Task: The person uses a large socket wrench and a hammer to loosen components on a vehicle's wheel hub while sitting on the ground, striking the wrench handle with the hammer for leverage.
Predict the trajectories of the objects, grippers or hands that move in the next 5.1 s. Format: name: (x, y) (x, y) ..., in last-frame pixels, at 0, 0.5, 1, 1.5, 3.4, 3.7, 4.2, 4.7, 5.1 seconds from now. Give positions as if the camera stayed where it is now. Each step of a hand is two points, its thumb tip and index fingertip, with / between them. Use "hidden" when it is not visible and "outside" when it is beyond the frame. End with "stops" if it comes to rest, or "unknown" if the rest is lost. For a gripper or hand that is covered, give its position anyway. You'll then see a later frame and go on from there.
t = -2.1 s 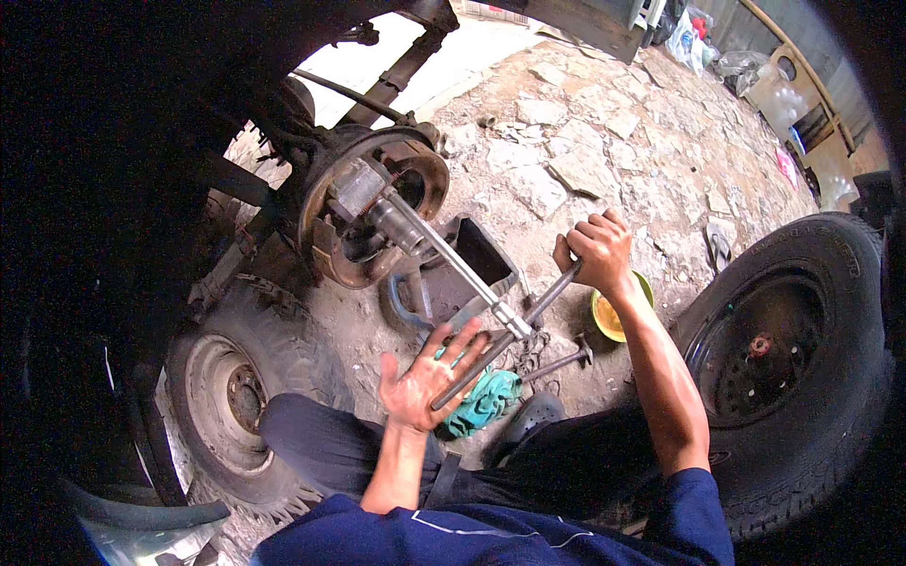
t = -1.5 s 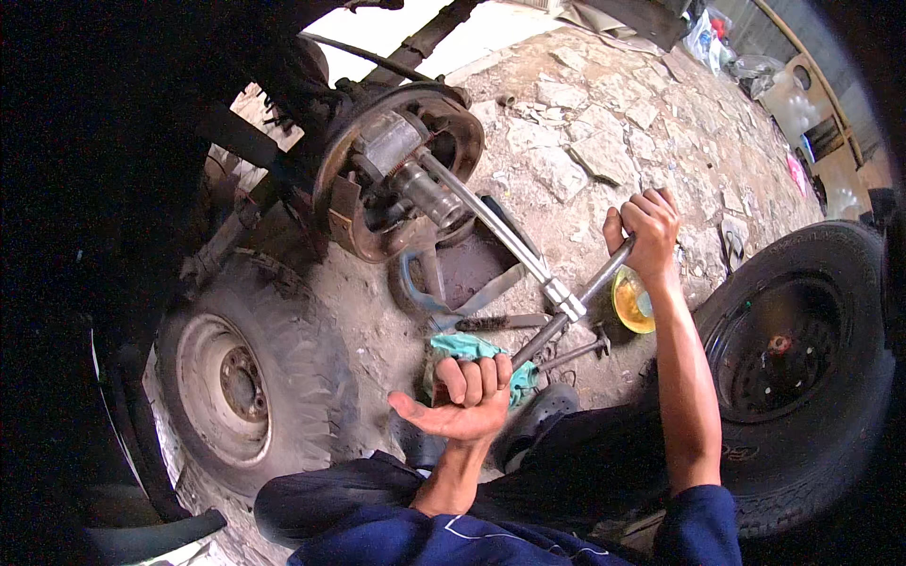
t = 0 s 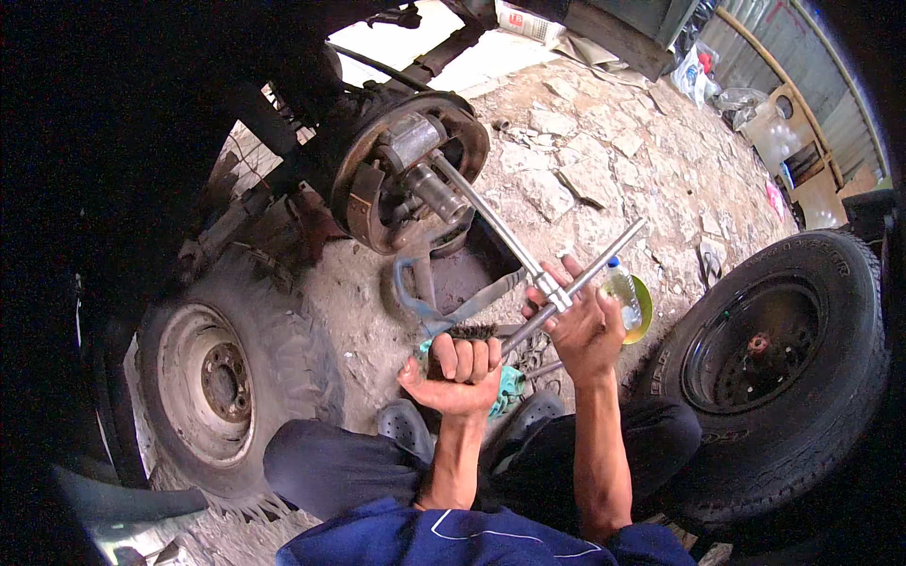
steel T-handle socket wrench: (538, 275) (528, 264) (512, 260) (532, 265) (490, 258) (492, 261) (497, 257) (504, 259) (512, 253)
left hand: (403, 360)/(447, 374) (454, 329)/(497, 311) (494, 193)/(489, 198) (487, 194)/(495, 203) (402, 168)/(426, 107) (395, 151)/(421, 104) (398, 147)/(428, 101) stops
right hand: (594, 282)/(580, 258) (561, 254)/(544, 251) (532, 271)/(530, 257) (558, 273)/(545, 264) (497, 312)/(504, 259) (495, 318)/(503, 267) (498, 303)/(504, 263) (505, 301)/(510, 266) (513, 290)/(514, 262)

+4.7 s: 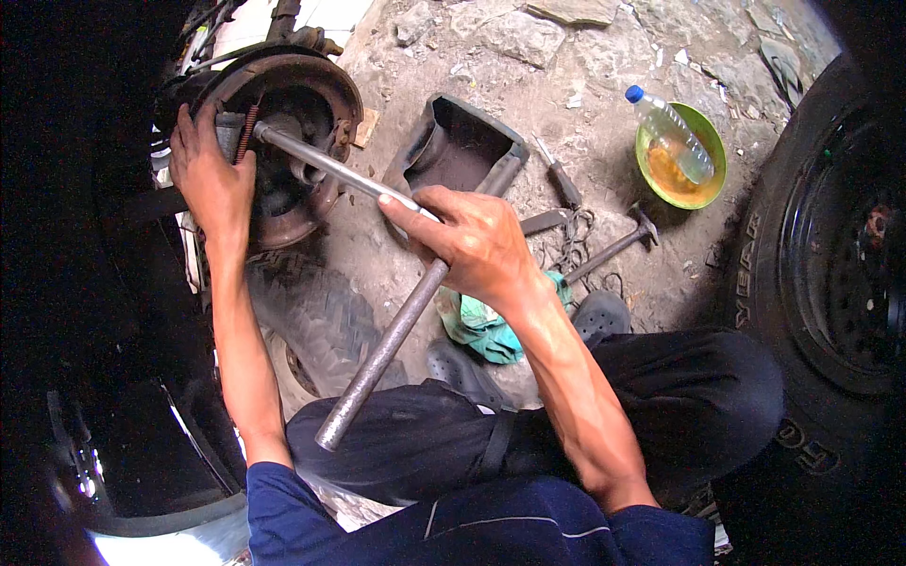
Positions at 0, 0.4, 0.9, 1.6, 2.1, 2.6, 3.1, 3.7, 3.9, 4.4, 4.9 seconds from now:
steel T-handle socket wrench: (382, 194) (363, 194) (348, 168) (348, 176) (340, 215) (313, 192) (319, 171) (321, 159) (314, 170) (384, 202) (434, 206)
left hand: (235, 145)/(209, 98) (237, 145)/(211, 98) (245, 142)/(214, 98) (232, 481)/(205, 355) (183, 348)/(264, 386) (187, 342)/(284, 375) (201, 297)/(286, 321) (206, 277)/(296, 265) (185, 297)/(291, 315) (201, 354)/(278, 379) (207, 280)/(270, 332)
right hand: (424, 240)/(385, 204) (400, 237)/(365, 208) (387, 216)/(356, 185) (391, 216)/(367, 185) (393, 242)/(399, 170) (390, 186)/(402, 152) (485, 184)/(520, 158) (469, 157)/(517, 147) (477, 174)/(518, 153) (457, 215)/(504, 175) (486, 172)/(514, 154)

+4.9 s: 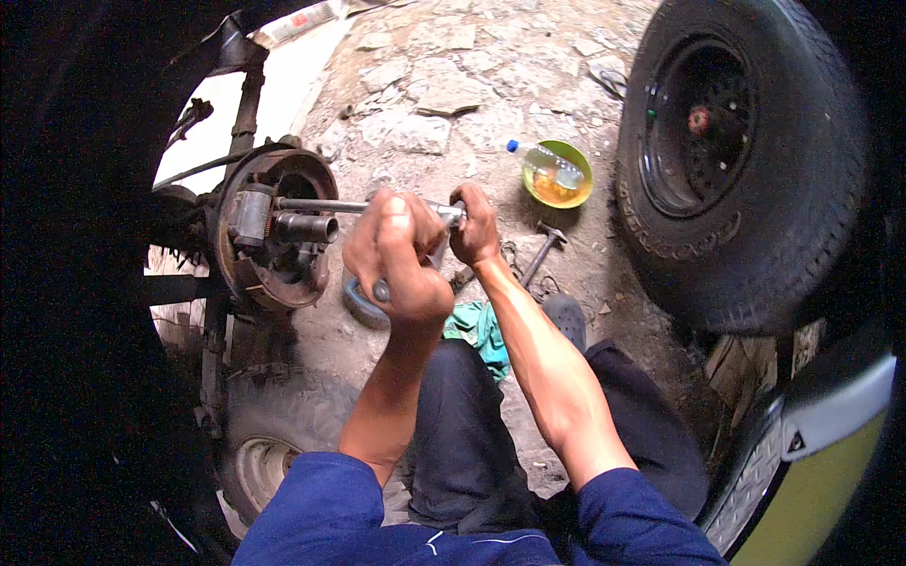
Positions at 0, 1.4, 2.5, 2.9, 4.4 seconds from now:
steel T-handle socket wrench: (442, 214) (387, 210) (451, 199) (377, 198) (552, 182)
left hand: (388, 197)/(410, 240) (400, 156)/(423, 191) (444, 30)/(439, 40) (455, 34)/(450, 70) (503, 204)/(488, 190)
right hand: (445, 214)/(457, 200) (452, 208)/(457, 198) (458, 205)/(447, 232) (457, 210)/(442, 235) (521, 197)/(507, 189)

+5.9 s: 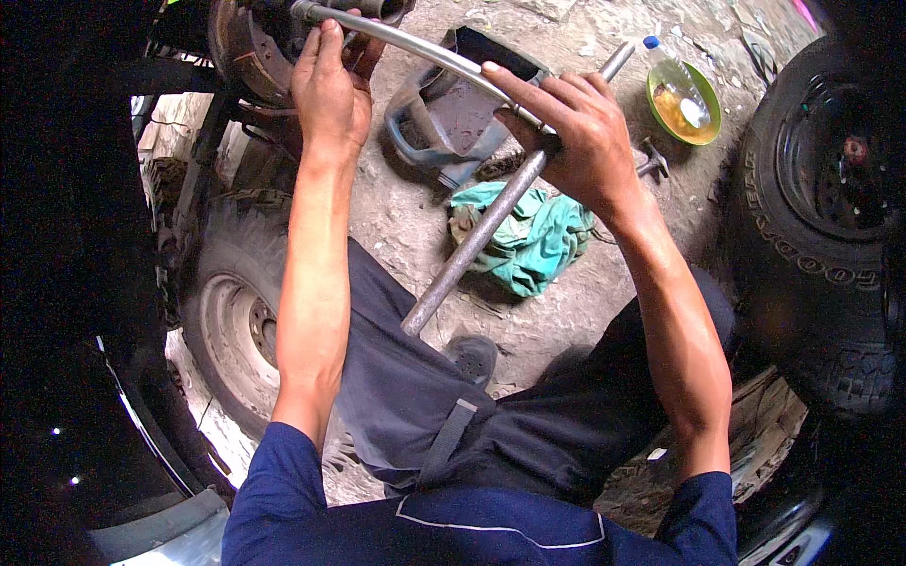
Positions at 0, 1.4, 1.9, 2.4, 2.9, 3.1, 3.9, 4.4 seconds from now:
steel T-handle socket wrench: (495, 91) (494, 63) (498, 43) (456, 35) (401, 26) (477, 31) (500, 35) (464, 37)
left hand: (326, 27)/(349, 12) (400, 173)/(345, 112) (397, 201)/(476, 238) outside/(511, 121) outside/(497, 11) (360, 80)/(571, 11) unknown
right hand: (517, 129)/(491, 70) (502, 92)/(481, 31) (523, 102)/(514, 11) (580, 86)/(578, 75) (550, 98)/(568, 93) (561, 78)/(578, 83) (553, 88)/(536, 104) (569, 93)/(532, 147)

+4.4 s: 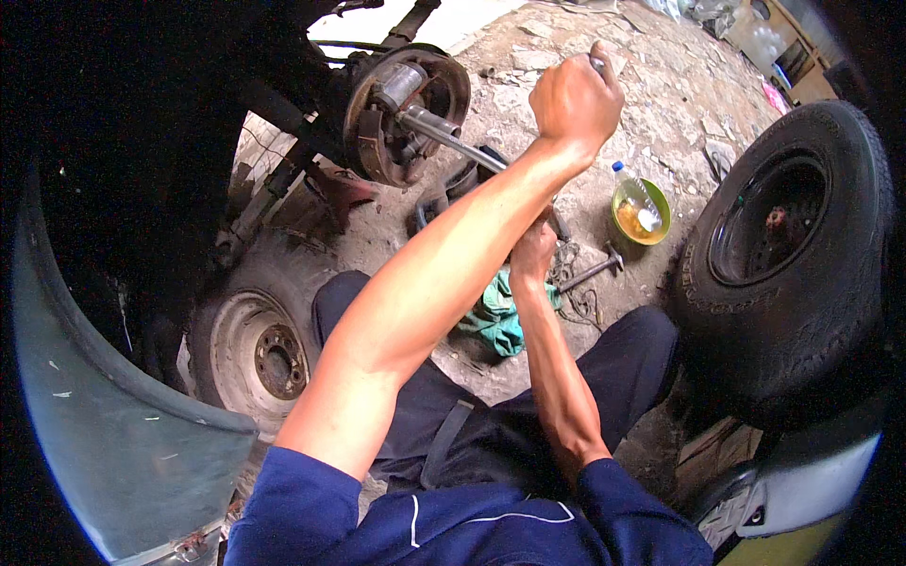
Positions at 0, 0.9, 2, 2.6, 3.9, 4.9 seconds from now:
steel T-handle socket wrench: (497, 167) (521, 176) (530, 180) (530, 180) (519, 179) (526, 184)
left hand: (605, 48)/(594, 90) (519, 216)/(526, 206) (549, 203)/(530, 239) (550, 203)/(532, 238) (545, 205)/(524, 255) (547, 218)/(529, 263)
right hand: (547, 204)/(522, 237) (548, 188)/(531, 198) (581, 144)/(573, 130) (609, 46)/(600, 78) (600, 63)/(583, 105) (600, 94)/(597, 114)

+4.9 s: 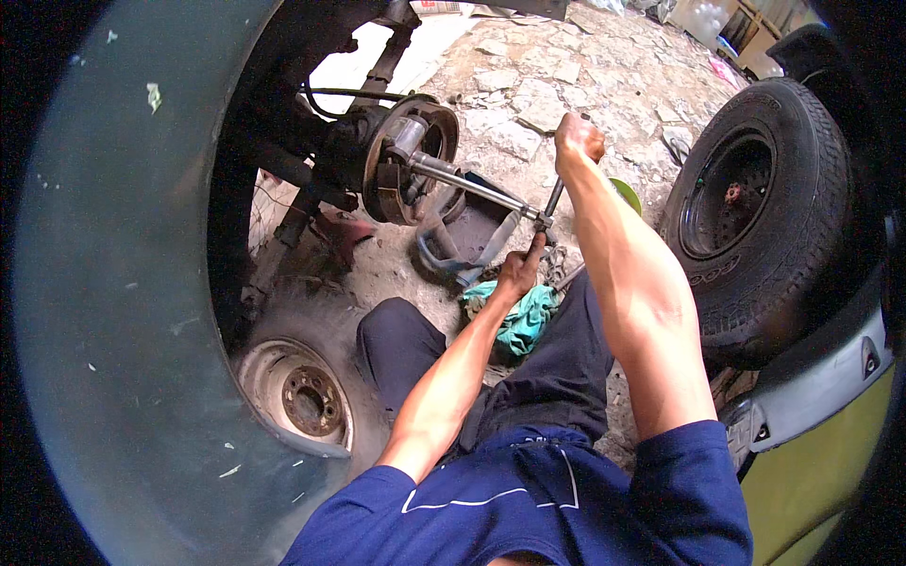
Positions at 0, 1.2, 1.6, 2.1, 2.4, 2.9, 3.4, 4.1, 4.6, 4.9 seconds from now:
steel T-handle socket wrench: (521, 208) (501, 199) (502, 207) (521, 224) (505, 217) (506, 211) (516, 214) (526, 209) stops
left hand: (544, 235)/(533, 274) (537, 238)/(530, 253) (529, 249)/(521, 278) (549, 278)/(541, 302) (529, 269)/(526, 295) (528, 266)/(537, 264) (525, 288)/(524, 281) (507, 295)/(524, 285) (495, 291)/(510, 294) (499, 287)/(509, 291)
right hand: (573, 119)/(572, 137) (535, 213)/(505, 199) (533, 225)/(508, 210) (551, 247)/(528, 225) (525, 238)/(509, 218) (521, 231)/(509, 208) (516, 222)/(515, 197) (550, 193)/(562, 179) (550, 205)/(561, 187) (548, 209)/(559, 187)

